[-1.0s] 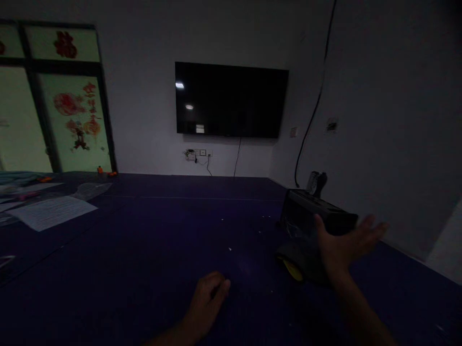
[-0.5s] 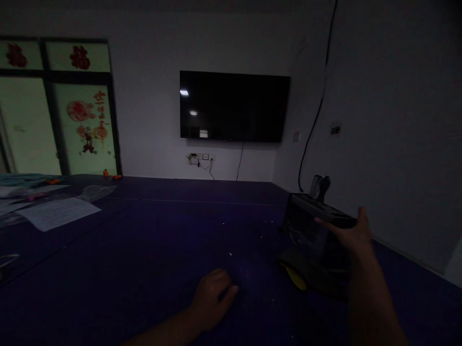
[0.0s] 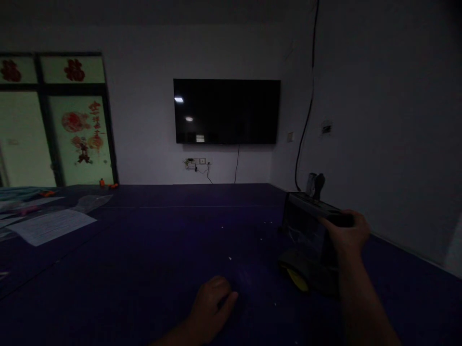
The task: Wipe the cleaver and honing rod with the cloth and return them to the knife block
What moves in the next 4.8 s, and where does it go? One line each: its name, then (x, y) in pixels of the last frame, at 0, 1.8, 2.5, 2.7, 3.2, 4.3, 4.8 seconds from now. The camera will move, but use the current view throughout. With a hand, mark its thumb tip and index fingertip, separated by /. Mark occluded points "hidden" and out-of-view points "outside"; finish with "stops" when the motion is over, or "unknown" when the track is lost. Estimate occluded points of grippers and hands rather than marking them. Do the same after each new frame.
black knife block: hidden (191, 208) (158, 218) (159, 220) (170, 219) (167, 221) (186, 224)
steel cleaver: (311, 185) (205, 170) (168, 178) (170, 178) (185, 179) stops
left hand: (235, 294)/(231, 308) (184, 227)/(174, 219) (167, 234)/(136, 230) (167, 235)/(136, 230) (173, 236)/(147, 225) (172, 233)/(138, 228) (192, 189)/(186, 182)

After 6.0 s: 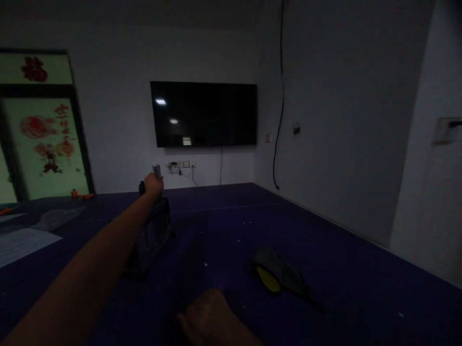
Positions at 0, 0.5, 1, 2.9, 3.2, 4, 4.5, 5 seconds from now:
steel cleaver: (157, 179) (155, 171) hidden (188, 266) (191, 264) (198, 247) (198, 247) (191, 250)
yellow and grey cloth: (278, 273) (278, 273) (278, 273) (235, 273) (224, 258) (215, 274) (215, 272) (217, 265)
left hand: (164, 176)/(159, 174) (156, 148)/(152, 149) unknown
right hand: (178, 319)/(189, 323) (180, 315)/(192, 321) (214, 260)/(205, 286) (235, 248)/(231, 257) (198, 285)/(198, 264) (175, 326)/(165, 294) (175, 321)/(167, 287) (191, 299)/(181, 275)

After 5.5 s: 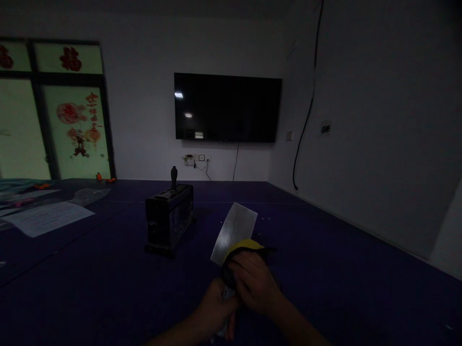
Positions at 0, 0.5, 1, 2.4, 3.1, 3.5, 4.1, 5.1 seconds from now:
steel cleaver: (232, 238) (241, 229) (231, 250) (237, 252) (239, 253) (246, 229) (238, 261) (233, 256)
yellow and grey cloth: (245, 253) (251, 257) (258, 246) (265, 246) (274, 246) (257, 256) (268, 252) (269, 253)
left hand: (247, 292)/(246, 295) (250, 296)/(249, 296) (249, 299)/(243, 297) (249, 303)/(242, 302) (248, 306)/(242, 305) (249, 304)/(247, 303) (249, 310)/(246, 301) (247, 304)/(242, 299)
right hand: (238, 276)/(226, 266) (230, 273)/(220, 250) (243, 257)/(235, 235) (254, 249)/(249, 230) (259, 245)/(255, 228) (238, 265)/(226, 250) (241, 252)/(237, 229) (241, 256)/(237, 232)

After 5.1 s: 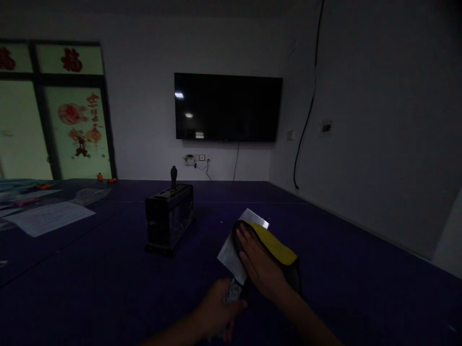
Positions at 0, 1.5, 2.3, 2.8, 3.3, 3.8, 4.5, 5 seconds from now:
steel cleaver: (233, 255) (224, 234) (235, 251) (238, 246) (238, 238) (231, 245) (231, 231) (230, 229)
yellow and grey cloth: (269, 252) (250, 259) (271, 246) (273, 246) (271, 249) (272, 253) (250, 265) (248, 262)
left hand: (247, 303)/(242, 298) (238, 279)/(229, 305) (248, 305)/(241, 302) (228, 275)/(242, 291) (230, 273)/(227, 271) (229, 269)/(226, 276) (233, 276)/(230, 282) (228, 280)/(229, 288)
right hand: (241, 255)/(237, 231) (231, 277)/(218, 258) (249, 248)/(245, 226) (267, 241)/(263, 225) (274, 238)/(272, 224) (279, 236)/(279, 224) (229, 278)/(213, 261) (221, 288)/(210, 260)

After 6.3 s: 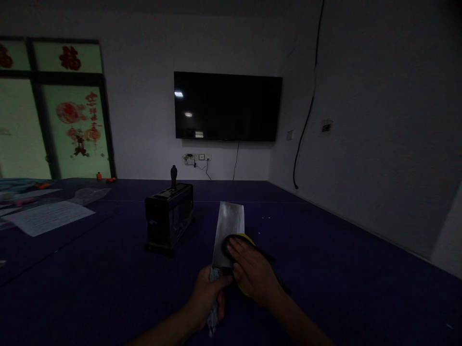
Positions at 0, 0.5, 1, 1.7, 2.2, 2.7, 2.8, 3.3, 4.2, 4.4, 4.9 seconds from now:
steel cleaver: (227, 234) (231, 244) (237, 228) (232, 255) (233, 257) (233, 255) (233, 254) (234, 252) (235, 259) (235, 259) (237, 252)
yellow and grey cloth: (247, 258) (256, 254) (251, 258) (259, 251) (261, 246) (261, 246) (260, 247) (258, 247) (267, 244) stops
left hand: (233, 275)/(227, 278) (234, 280)/(228, 281) (236, 275)/(233, 282) (241, 285)/(234, 283) (242, 286)/(235, 284) (241, 285)/(235, 283) (240, 284)/(235, 282) (239, 283)/(233, 281) (241, 286)/(233, 283) stops
right hand: (236, 266)/(226, 246) (245, 253)/(240, 234) (229, 278)/(216, 260) (236, 257)/(228, 235) (239, 251)/(236, 227) (240, 249)/(238, 226) (241, 249)/(239, 226) (242, 252)/(239, 230) (240, 239)/(235, 219) (241, 236)/(238, 215) (247, 235)/(249, 217)

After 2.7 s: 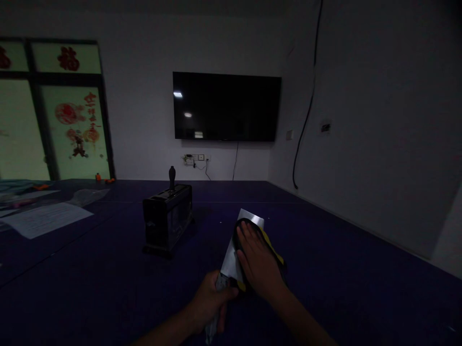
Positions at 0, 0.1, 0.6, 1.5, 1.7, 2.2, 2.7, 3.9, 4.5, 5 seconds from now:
right hand: (239, 252)/(237, 228) (239, 251)/(238, 228) (241, 254)/(238, 231) (239, 241)/(234, 220) (240, 238)/(237, 217) (246, 237)/(248, 218) (247, 245)/(247, 226) (236, 239)/(231, 220) (244, 234)/(246, 214) (247, 243)/(247, 224)

